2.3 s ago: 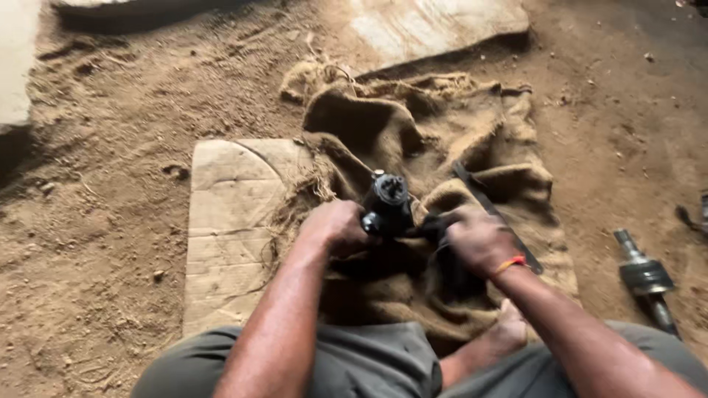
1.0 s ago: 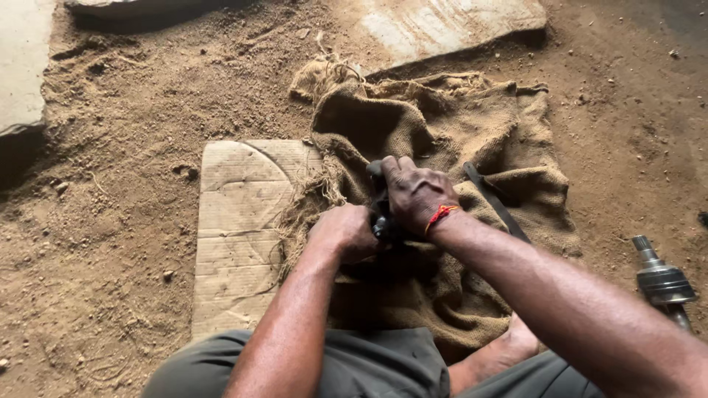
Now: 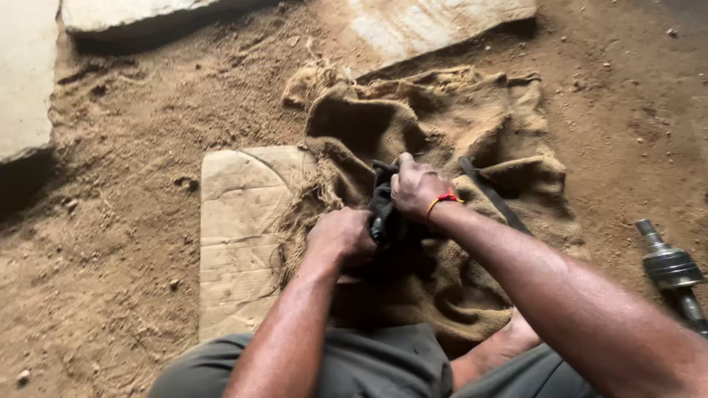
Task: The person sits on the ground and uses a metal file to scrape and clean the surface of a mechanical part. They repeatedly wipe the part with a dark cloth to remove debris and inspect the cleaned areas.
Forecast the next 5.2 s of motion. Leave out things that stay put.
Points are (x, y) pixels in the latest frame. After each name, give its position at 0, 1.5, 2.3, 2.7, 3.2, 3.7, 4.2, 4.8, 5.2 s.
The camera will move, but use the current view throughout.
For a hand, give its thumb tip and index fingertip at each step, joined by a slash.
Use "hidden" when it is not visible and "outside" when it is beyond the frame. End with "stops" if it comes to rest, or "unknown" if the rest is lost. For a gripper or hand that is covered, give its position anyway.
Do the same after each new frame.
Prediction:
black metal mechanical part: (378, 227) (386, 228) (391, 218) (385, 229) (386, 224) (390, 213) (391, 215) (390, 205) (391, 214)
dark cloth: (386, 199) (400, 203) (456, 168) (410, 213) (420, 217) (448, 188) (460, 201) (451, 211) (437, 200)
right hand: (394, 175)/(404, 166) (389, 184)/(393, 178) (464, 156)/(468, 158) (390, 183)/(387, 185) (381, 190)/(381, 183) (406, 187)/(406, 186) (417, 201)/(425, 198) (396, 231)/(383, 209) (443, 190)/(443, 178)

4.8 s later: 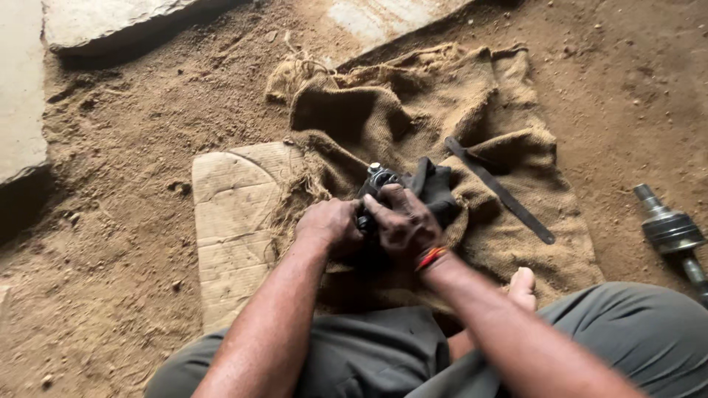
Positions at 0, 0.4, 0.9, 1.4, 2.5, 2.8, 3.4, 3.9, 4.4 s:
dark cloth: (434, 190) (425, 180) (436, 209) (427, 213) (423, 213) (432, 214) (433, 219) (429, 222) (429, 226)
left hand: (357, 230)/(359, 218) (359, 235)/(363, 209) (354, 238)/(361, 209) (355, 229)/(359, 215) (347, 230)/(344, 222) (348, 222)/(344, 220) (351, 224)/(345, 222) (358, 228)/(348, 223) (351, 232)/(342, 226)
right hand: (382, 215)/(366, 195) (429, 170)/(429, 158) (392, 232)/(400, 202) (380, 244)/(373, 213) (384, 254)/(358, 192) (378, 252)/(351, 192) (382, 249)/(356, 188) (394, 266)/(368, 205) (389, 268)/(368, 207)

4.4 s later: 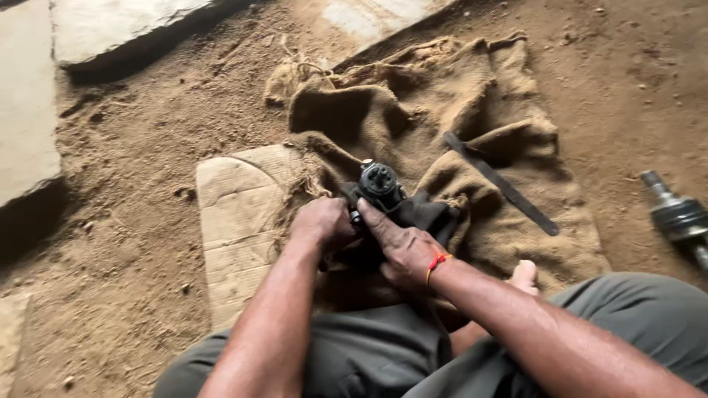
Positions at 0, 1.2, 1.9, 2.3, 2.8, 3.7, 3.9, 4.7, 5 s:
dark cloth: (427, 218) (411, 201) (407, 265) stops
thin metal pick: hidden hidden hidden hidden (407, 170) (392, 183) (391, 182) (390, 183) (387, 189)
left hand: (350, 227)/(341, 222) (345, 228)/(341, 217) (348, 229)/(342, 216) (368, 228)/(341, 217) (359, 229)/(349, 212) (348, 225)/(347, 214) stops
right hand: (388, 262)/(365, 201) (404, 234)/(398, 198) (470, 163)/(466, 147) (467, 156)/(467, 146) (411, 178)/(423, 181) (394, 189)/(405, 193) (390, 186)/(404, 191) (393, 191)/(409, 189) (383, 193)/(389, 213)

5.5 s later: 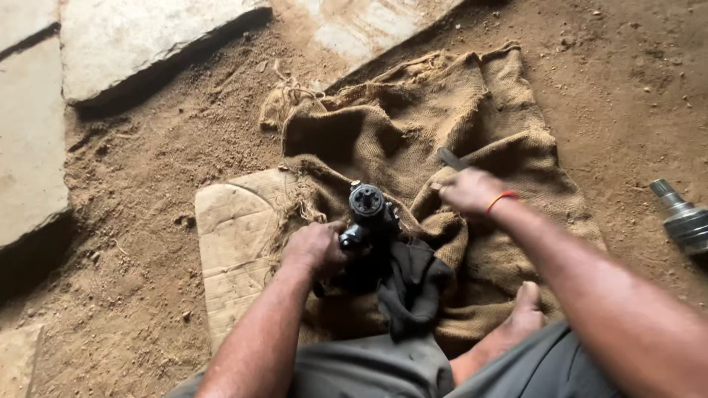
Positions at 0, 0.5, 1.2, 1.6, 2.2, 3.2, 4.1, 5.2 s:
long flat saw blade: (451, 160) (468, 179) (457, 132) (465, 132) (462, 167) (468, 164) (472, 145) (418, 200)
thin metal pick: (436, 186) (442, 226) stops
left hand: (358, 253)/(346, 228) (367, 253)/(344, 227) (361, 251)/(349, 230) (348, 248)/(348, 224) (353, 250)/(344, 233) (342, 248)/(347, 224) (360, 249)/(344, 229) (366, 251)/(344, 234)
right hand: (438, 188)/(449, 191) (481, 194)/(488, 181) (436, 134)/(451, 118) (406, 186)/(404, 193) (381, 191)/(378, 187) (393, 183)/(387, 181) (397, 181)/(392, 179) (382, 208)/(375, 198)

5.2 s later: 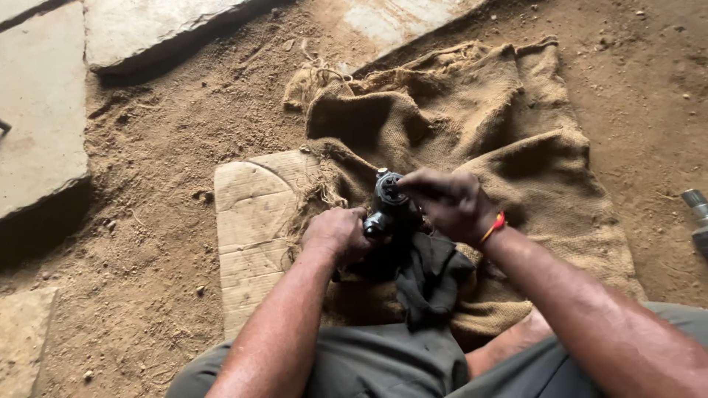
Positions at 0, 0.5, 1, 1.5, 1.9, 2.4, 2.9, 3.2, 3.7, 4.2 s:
long flat saw blade: (448, 193) (447, 206) (463, 215) (444, 213) (480, 260) (501, 165) (441, 129) (404, 123) (492, 114) (471, 85)
left hand: (386, 242)/(363, 224) (388, 240)/(366, 219) (388, 241)/(367, 224) (372, 238)/(368, 211) (367, 237)/(368, 218) (366, 238)/(366, 221) (379, 238)/(365, 225) (369, 240)/(366, 227) (367, 238)/(364, 226) (374, 239)/(366, 225)
right hand: (409, 199)/(402, 188) (413, 202)/(406, 193) (413, 199)/(406, 190) (409, 198)/(399, 186) (416, 203)/(405, 192) (409, 198)/(403, 191) (410, 160)/(408, 151) (392, 160)/(391, 143) (405, 172)/(407, 164) (403, 169)/(407, 164)

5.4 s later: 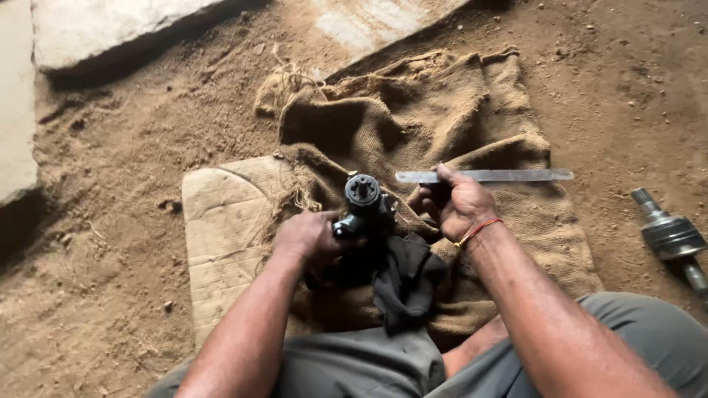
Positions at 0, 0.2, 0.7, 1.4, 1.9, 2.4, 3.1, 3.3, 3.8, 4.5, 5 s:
black metal mechanical part: (362, 208) (373, 216) (369, 220) (369, 220) (369, 220) (369, 220) (366, 213) (364, 212) stops
dark cloth: (406, 280) (406, 280) (414, 289) (390, 248) (379, 236) (407, 310) (395, 300) stops
long flat saw blade: (485, 176) (492, 164) (513, 165) (504, 156) (444, 129) (544, 84) (500, 123) (497, 142) (489, 160) (487, 173) (490, 174)
left hand: (362, 245)/(338, 216) (351, 239)/(343, 235) (386, 302)/(393, 265) (378, 248)/(376, 252) (375, 228)/(379, 225) (397, 288)/(400, 283) (367, 246)/(342, 226) (367, 245)/(341, 228) (367, 245)/(341, 228) (366, 243)/(341, 226) (366, 240)/(342, 222)
right hand: (444, 165)/(434, 172) (458, 147)/(450, 154) (480, 156)/(474, 161) (458, 152)/(456, 162) (387, 190)/(388, 199) (455, 131)/(460, 132) (413, 169)/(416, 162) (402, 178)/(402, 170) (408, 178)/(407, 174) stops

